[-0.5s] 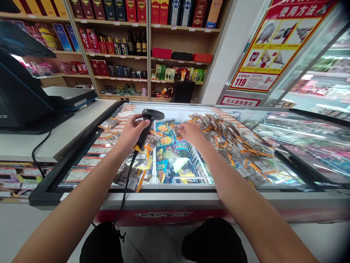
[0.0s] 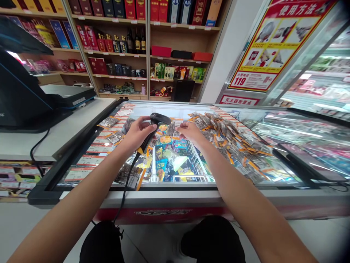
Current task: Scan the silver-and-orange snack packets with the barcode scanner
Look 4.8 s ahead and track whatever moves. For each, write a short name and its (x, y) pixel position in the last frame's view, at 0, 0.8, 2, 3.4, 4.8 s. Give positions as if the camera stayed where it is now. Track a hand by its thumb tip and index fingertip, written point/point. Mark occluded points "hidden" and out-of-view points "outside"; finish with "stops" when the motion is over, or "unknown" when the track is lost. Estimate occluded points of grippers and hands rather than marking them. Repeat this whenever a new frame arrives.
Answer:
black barcode scanner: (153, 129) (158, 133) (144, 122) (148, 125) (149, 125)
silver-and-orange snack packet: (176, 130) (179, 119) (152, 140) hidden hidden
silver-and-orange snack packet: hidden hidden hidden (176, 146) (163, 137)
left hand: (159, 125)/(154, 121) (163, 131)/(160, 126) (148, 116)/(143, 113) (153, 121)/(148, 117) (153, 121)/(149, 117)
right hand: (175, 128)/(179, 129) (175, 122)/(183, 124) (154, 148)/(152, 136) (175, 140)/(172, 134) (164, 133)/(164, 129)

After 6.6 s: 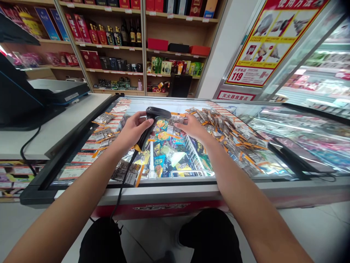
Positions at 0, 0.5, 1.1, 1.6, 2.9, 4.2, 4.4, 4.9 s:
black barcode scanner: (150, 123) (149, 124) (148, 123) (148, 123) (136, 114) (127, 108) (127, 110) (135, 114)
silver-and-orange snack packet: (175, 125) (172, 127) (152, 135) (152, 135) hidden hidden hidden hidden
silver-and-orange snack packet: hidden hidden hidden (187, 124) (165, 129) hidden hidden hidden
bunch of silver-and-orange snack packets: (128, 170) (128, 170) (128, 170) (128, 170) (128, 170) (120, 146) (119, 145) (104, 137)
left hand: (156, 120)/(153, 116) (153, 119)/(151, 116) (153, 119)/(150, 116) (154, 120)/(151, 115) (139, 107)/(138, 104) (129, 101)/(125, 98) (129, 101)/(125, 96) (138, 109)/(133, 106)
right hand: (173, 125)/(178, 120) (171, 128)/(175, 122) (178, 126)/(182, 118) (185, 129)/(190, 127) (169, 126)/(174, 131) (112, 150)/(119, 132) (115, 141)/(122, 124) (188, 140)/(186, 134)

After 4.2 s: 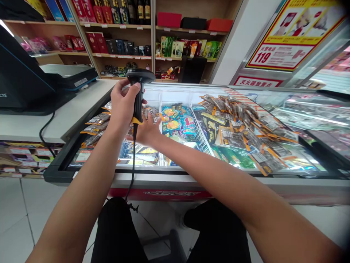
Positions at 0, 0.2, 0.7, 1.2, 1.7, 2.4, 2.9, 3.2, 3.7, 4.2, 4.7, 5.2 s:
black barcode scanner: (138, 91) (138, 94) (146, 99) (161, 110) (172, 122) (173, 122) (153, 105) (144, 100) (145, 101) (145, 101) (160, 109) (162, 110)
bunch of silver-and-orange snack packets: (131, 133) (130, 132) (124, 120) stops
silver-and-orange snack packet: hidden hidden hidden hidden (199, 109) (200, 108) (172, 130) (170, 130) hidden hidden hidden hidden
silver-and-orange snack packet: hidden hidden hidden hidden hidden hidden hidden hidden hidden (189, 119) (199, 104) (192, 108)
left hand: (140, 82)/(135, 81) (141, 83)/(135, 78) (150, 93)/(144, 89) (166, 105)/(161, 101) (180, 121)/(175, 113) (181, 121)/(176, 114) (155, 97)/(152, 100) (146, 91)/(143, 96) (147, 92)/(143, 96) (148, 92)/(143, 96) (164, 103)/(160, 101) (165, 104)/(164, 101)
right hand: (123, 138)/(128, 119) (125, 128)/(132, 112) (202, 129)/(200, 123) unknown

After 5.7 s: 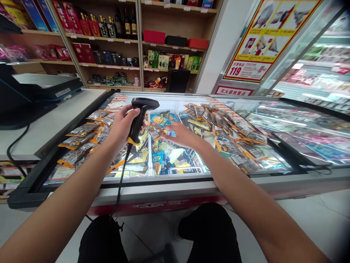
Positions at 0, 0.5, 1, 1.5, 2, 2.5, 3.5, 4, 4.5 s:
black barcode scanner: (139, 116) (139, 116) (139, 116) (143, 118) (155, 127) (153, 125) (143, 120) (143, 120) (155, 130)
silver-and-orange snack packet: hidden hidden (174, 125) (176, 114) (176, 107) (175, 107) hidden hidden hidden
silver-and-orange snack packet: hidden hidden hidden hidden hidden hidden (189, 117) (179, 124) (183, 117)
left hand: (141, 109)/(139, 108) (140, 109)/(139, 108) (142, 109)/(139, 108) (147, 113)/(144, 109) (159, 121)/(158, 118) (159, 119)/(156, 118) (146, 112)/(142, 111) (147, 113)/(144, 111) (162, 126)/(158, 121)
right hand: (161, 136)/(162, 131) (170, 122)/(170, 115) (176, 125)/(177, 119) (174, 122)/(180, 118) (173, 121)/(180, 116) (174, 120)/(180, 117) (184, 120)/(189, 114) (179, 128)/(180, 124) (175, 119)/(181, 119)

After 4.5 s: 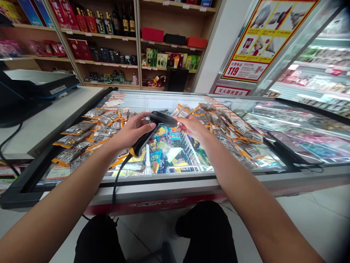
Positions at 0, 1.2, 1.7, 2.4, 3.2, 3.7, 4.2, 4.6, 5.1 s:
black barcode scanner: (152, 128) (141, 118) (143, 119) (146, 121) (143, 121) (144, 121) (145, 122) (149, 125) (154, 131)
silver-and-orange snack packet: hidden (187, 120) (171, 129) (174, 120) (153, 131) hidden hidden hidden hidden
left hand: (159, 125)/(156, 119) (145, 112)/(141, 108) (147, 114)/(143, 110) (151, 116)/(147, 111) (150, 117)/(144, 112) (151, 117)/(146, 112) (152, 117)/(148, 113) (157, 121)/(152, 115) (161, 130)/(159, 120)
right hand: (173, 118)/(179, 118) (180, 123)/(188, 117) (171, 126)/(176, 125) (171, 122)/(176, 113) (155, 137)/(153, 133) (180, 119)/(185, 109) (182, 116)/(187, 112) (177, 115)/(184, 112) (176, 114)/(184, 112)

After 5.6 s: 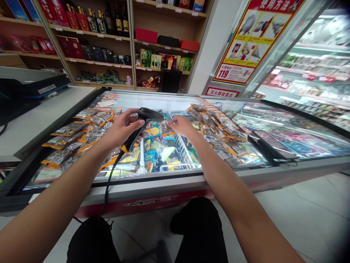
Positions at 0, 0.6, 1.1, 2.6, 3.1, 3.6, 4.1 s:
silver-and-orange snack packet: hidden hidden (171, 122) (156, 132) (151, 154) stops
silver-and-orange snack packet: hidden hidden hidden hidden hidden (171, 122) (177, 114)
right hand: (165, 124)/(170, 124) (177, 120)/(180, 117) (174, 124)/(172, 120) (160, 130)/(159, 123) (182, 124)/(194, 118) (172, 123)/(177, 120) (175, 117)/(179, 115)

